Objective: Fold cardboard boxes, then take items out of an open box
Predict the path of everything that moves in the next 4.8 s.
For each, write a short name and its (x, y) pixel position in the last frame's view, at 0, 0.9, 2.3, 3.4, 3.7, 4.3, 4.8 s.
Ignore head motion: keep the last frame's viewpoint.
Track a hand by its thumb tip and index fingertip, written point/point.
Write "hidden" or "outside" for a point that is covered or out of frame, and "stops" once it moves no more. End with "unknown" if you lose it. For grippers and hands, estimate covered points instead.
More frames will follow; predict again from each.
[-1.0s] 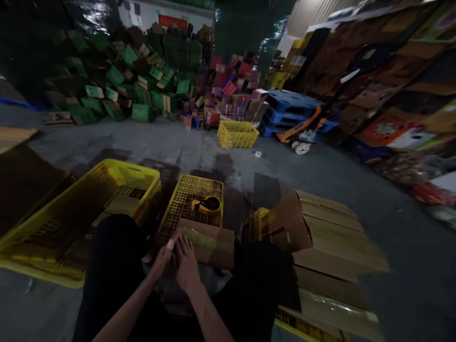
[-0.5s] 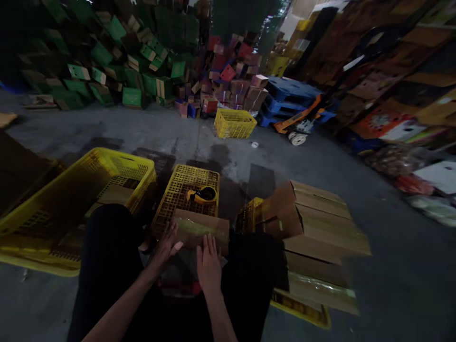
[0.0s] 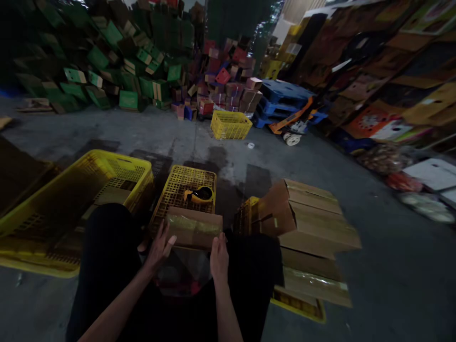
taped brown cardboard piece: (193, 230) (184, 222) stops
left hand: (171, 236)/(169, 220) (184, 233)/(189, 219) (152, 217)/(159, 211) (190, 232)/(186, 218) (197, 234)/(199, 221) (171, 229)/(166, 214) (172, 232)/(164, 217)
right hand: (215, 237)/(220, 232) (184, 231)/(190, 220) (157, 219)/(158, 210) (200, 230)/(209, 218) stops

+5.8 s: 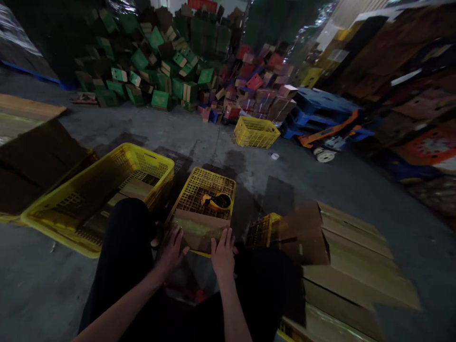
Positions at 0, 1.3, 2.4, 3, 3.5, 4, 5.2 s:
left hand: (185, 246)/(184, 231) (167, 226)/(172, 221) (182, 236)/(175, 221) (210, 249)/(217, 236) (210, 249)/(217, 236) (211, 249)/(217, 235) (195, 238)/(199, 224)
right hand: (215, 238)/(226, 229) (176, 230)/(174, 217) (215, 254)/(220, 242) (219, 248)/(222, 237) (229, 240)/(230, 232) (228, 255)/(228, 240) (223, 251)/(228, 244)

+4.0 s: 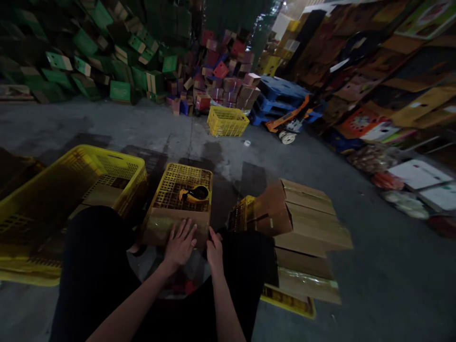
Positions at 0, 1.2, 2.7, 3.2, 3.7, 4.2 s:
left hand: (192, 239)/(197, 225) (175, 232)/(177, 218) unknown
right hand: (209, 241)/(208, 227) (203, 239)/(208, 231) (158, 240)/(157, 224) (192, 239)/(203, 227) (192, 229)/(198, 220) (193, 229)/(198, 219)

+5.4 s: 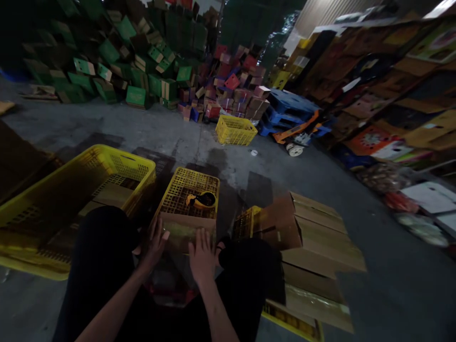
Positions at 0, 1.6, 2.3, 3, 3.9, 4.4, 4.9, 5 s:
left hand: (166, 232)/(162, 219) (167, 233)/(158, 219) (178, 240)/(175, 224) (174, 249)/(171, 230) (155, 235)/(158, 224) (173, 240)/(164, 224) (196, 240)/(194, 225) (203, 245)/(210, 230)
right hand: (191, 243)/(197, 229) (219, 240)/(214, 237) (207, 241)/(214, 231) (192, 239)/(199, 228) (167, 240)/(165, 225) (208, 235)/(214, 225) (210, 239)/(213, 226) (210, 241)/(213, 226)

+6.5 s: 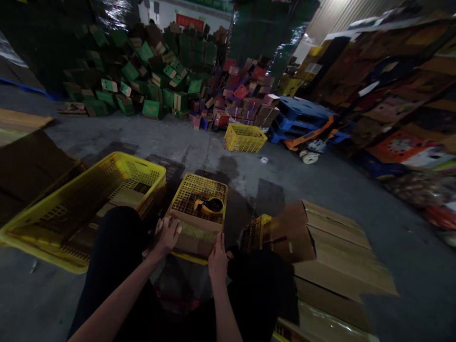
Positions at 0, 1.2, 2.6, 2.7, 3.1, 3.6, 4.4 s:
left hand: (178, 226)/(179, 221) (180, 230)/(179, 219) (166, 244)/(175, 232) (165, 245)/(175, 232) (161, 242)/(170, 231) (180, 240)/(184, 228) (184, 227)/(184, 216)
right hand: (216, 249)/(220, 232) (216, 246)/(219, 232) (176, 247)/(174, 233) (183, 251)/(181, 236) (210, 257)/(210, 245) (210, 247)/(213, 238) (210, 236)/(212, 231)

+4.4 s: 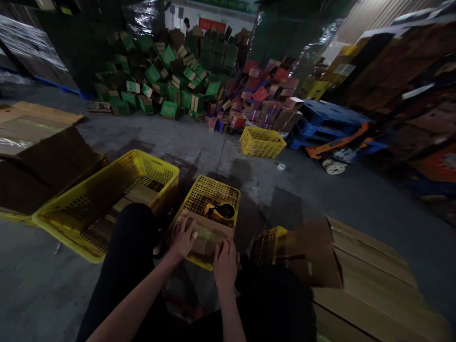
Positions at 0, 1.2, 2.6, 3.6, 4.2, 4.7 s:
left hand: (194, 232)/(195, 220) (201, 246)/(208, 233) (195, 250)/(199, 237) (189, 246)/(196, 235) (193, 236)/(198, 225) (181, 238)/(182, 224)
right hand: (220, 246)/(223, 240) (208, 247)/(208, 232) (209, 250)/(209, 234) (196, 249)/(198, 234) (198, 253)/(197, 239) (197, 250)/(197, 236)

